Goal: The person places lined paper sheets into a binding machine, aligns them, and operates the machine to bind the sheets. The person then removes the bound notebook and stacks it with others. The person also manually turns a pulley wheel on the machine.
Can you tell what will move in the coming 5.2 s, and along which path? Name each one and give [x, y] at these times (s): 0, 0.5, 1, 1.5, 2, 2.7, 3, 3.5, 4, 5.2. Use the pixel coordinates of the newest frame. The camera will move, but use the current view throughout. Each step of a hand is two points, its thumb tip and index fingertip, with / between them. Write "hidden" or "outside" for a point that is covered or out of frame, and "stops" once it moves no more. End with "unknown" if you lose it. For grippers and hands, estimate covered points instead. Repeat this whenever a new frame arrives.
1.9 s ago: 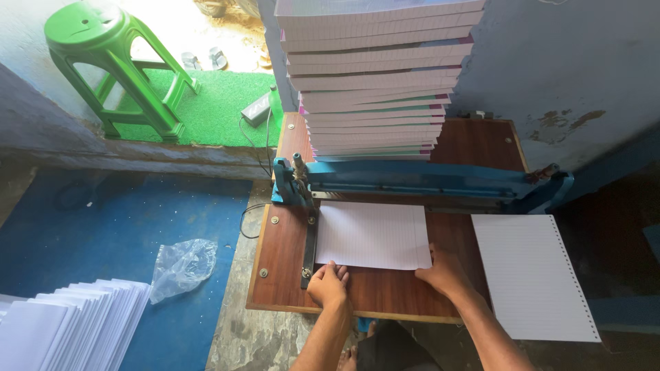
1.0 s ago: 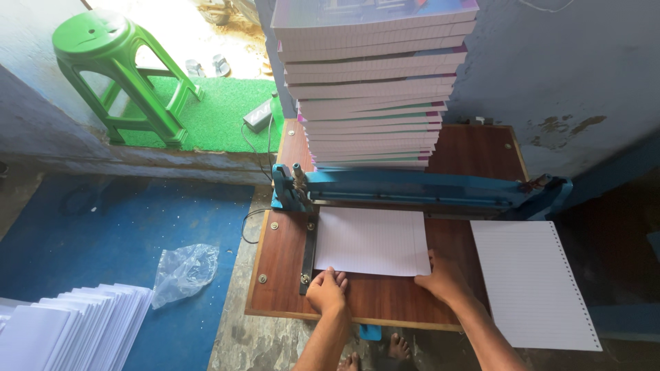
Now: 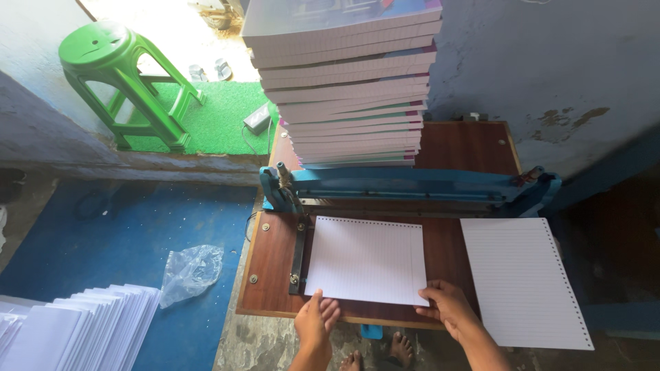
lined sheets with light blue back cover: [367, 261] [366, 255] [368, 245] [452, 237] [500, 285] [523, 288] [524, 291] [521, 288] [524, 284] [506, 247]
left hand: [317, 294]/[323, 299] [371, 305]/[377, 275] [371, 259]/[374, 250] [421, 238]/[422, 231] [462, 260]/[466, 263] [488, 277]/[480, 272] [486, 280]/[476, 274] [481, 278]/[464, 263] [487, 264]/[468, 246] [339, 36]/[342, 17]
right hand: [420, 290]/[420, 291] [421, 283]/[424, 283] [449, 248]/[428, 259] [466, 254]/[457, 233] [546, 284]/[535, 280] [561, 287]/[564, 283] [560, 286]/[564, 282] [555, 284]/[561, 280] [557, 277]/[575, 264] [395, 19]/[392, 5]

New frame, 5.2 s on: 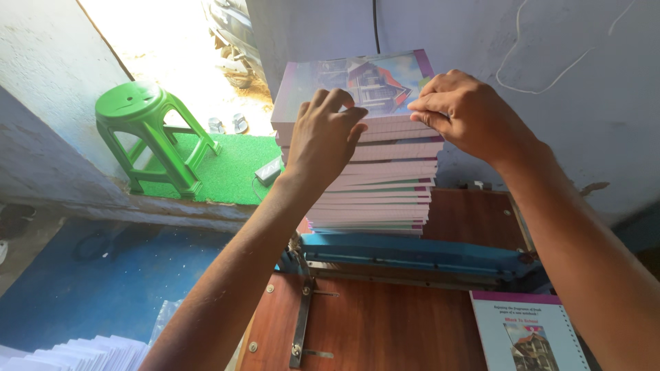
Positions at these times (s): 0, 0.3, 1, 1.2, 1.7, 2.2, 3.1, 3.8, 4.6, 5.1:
lined sheets with purple house-picture front cover: [356, 88] [354, 83] [352, 84] [352, 84] [353, 79] [348, 69] [354, 46] [391, 72] [381, 303] [384, 308]
left hand: [363, 127]/[366, 112] [363, 120]/[367, 111] [366, 120]/[363, 113] [372, 119]/[361, 111] [373, 109]/[369, 92] [346, 78]/[343, 85] [276, 55]/[268, 50] [259, 45]/[251, 15] [330, 298]/[326, 292] [333, 307]/[322, 285]
right hand: [413, 119]/[410, 107] [411, 114]/[406, 105] [410, 113]/[406, 106] [412, 109]/[407, 103] [414, 91]/[411, 87] [423, 74]/[422, 57] [439, 31]/[437, 22] [554, 43]/[579, 14] [445, 303]/[443, 293] [448, 308]/[440, 285]

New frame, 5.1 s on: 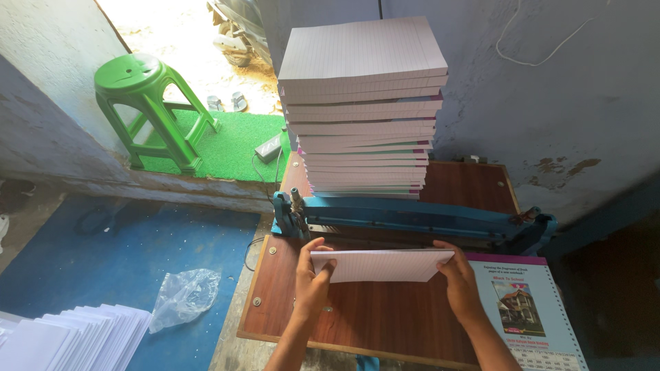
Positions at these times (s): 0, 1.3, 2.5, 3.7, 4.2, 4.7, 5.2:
lined sheets with purple house-picture front cover: [381, 264] [383, 263] [379, 286] [366, 281] stops
left hand: [333, 260]/[324, 241] [333, 255]/[336, 252] [326, 310]/[335, 297] [322, 301]/[326, 300] stops
right hand: [440, 264]/[433, 244] [445, 268]/[444, 262] [439, 310]/[440, 304] [421, 302]/[424, 291] [411, 301]/[422, 289] [407, 318]/[418, 292] [405, 307]/[419, 291]

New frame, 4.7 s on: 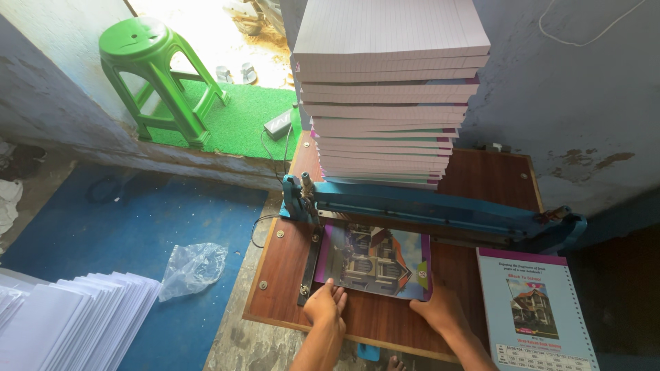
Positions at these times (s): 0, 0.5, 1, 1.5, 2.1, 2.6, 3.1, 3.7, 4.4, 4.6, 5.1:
right hand: [414, 302]/[426, 277] [413, 291]/[427, 275] [420, 270]/[422, 261] [408, 300]/[427, 254] [415, 285]/[426, 266] [414, 303]/[424, 279] [412, 303]/[433, 266] [411, 289]/[425, 271] [423, 276]/[426, 266] stops

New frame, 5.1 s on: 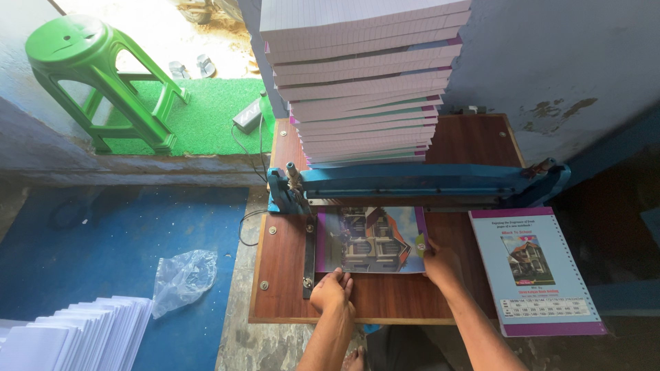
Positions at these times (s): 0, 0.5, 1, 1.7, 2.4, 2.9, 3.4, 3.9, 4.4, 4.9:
lined sheets with purple house-picture front cover: [371, 240] [369, 239] [370, 238] [370, 239] [372, 240] [392, 226] [392, 226] [392, 226] hidden hidden
left hand: [338, 271]/[336, 272] [335, 270]/[335, 272] [336, 268]/[335, 270] [335, 269]/[335, 271] [341, 268]/[331, 272] [426, 239]/[415, 230] [520, 170]/[508, 162] [550, 150]/[538, 142] [607, 78]/[592, 69] outside
right hand: [426, 250]/[426, 237] [424, 249]/[423, 235] [426, 251]/[426, 236] [424, 251]/[423, 236] [428, 252]/[426, 237] [454, 237]/[450, 233] [531, 187]/[514, 188] [573, 171]/[554, 171] [655, 83]/[629, 83] outside

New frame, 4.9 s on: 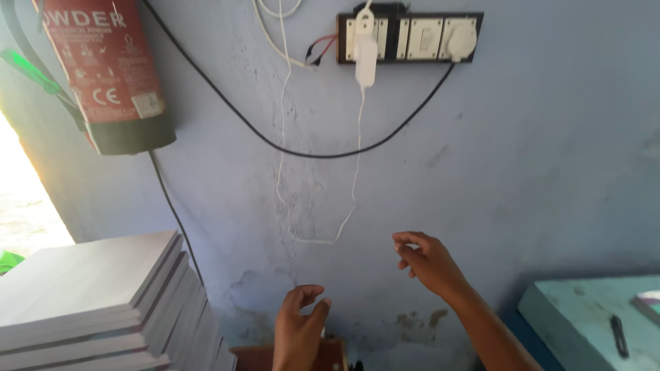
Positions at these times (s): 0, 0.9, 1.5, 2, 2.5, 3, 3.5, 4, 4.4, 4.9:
left hand: [325, 300]/[318, 290] [343, 262]/[333, 256] [398, 166]/[382, 132] [402, 157]/[386, 126] [400, 162]/[386, 132] [397, 163]/[384, 136] [395, 166]/[382, 138] unknown
right hand: [398, 245]/[396, 238] [401, 92]/[409, 77] [398, 95]/[407, 84] [399, 103]/[411, 94] [400, 107]/[412, 96] [401, 104]/[413, 90] [403, 102]/[415, 87] [405, 99]/[417, 85] [405, 97]/[416, 82] [399, 149]/[407, 126]

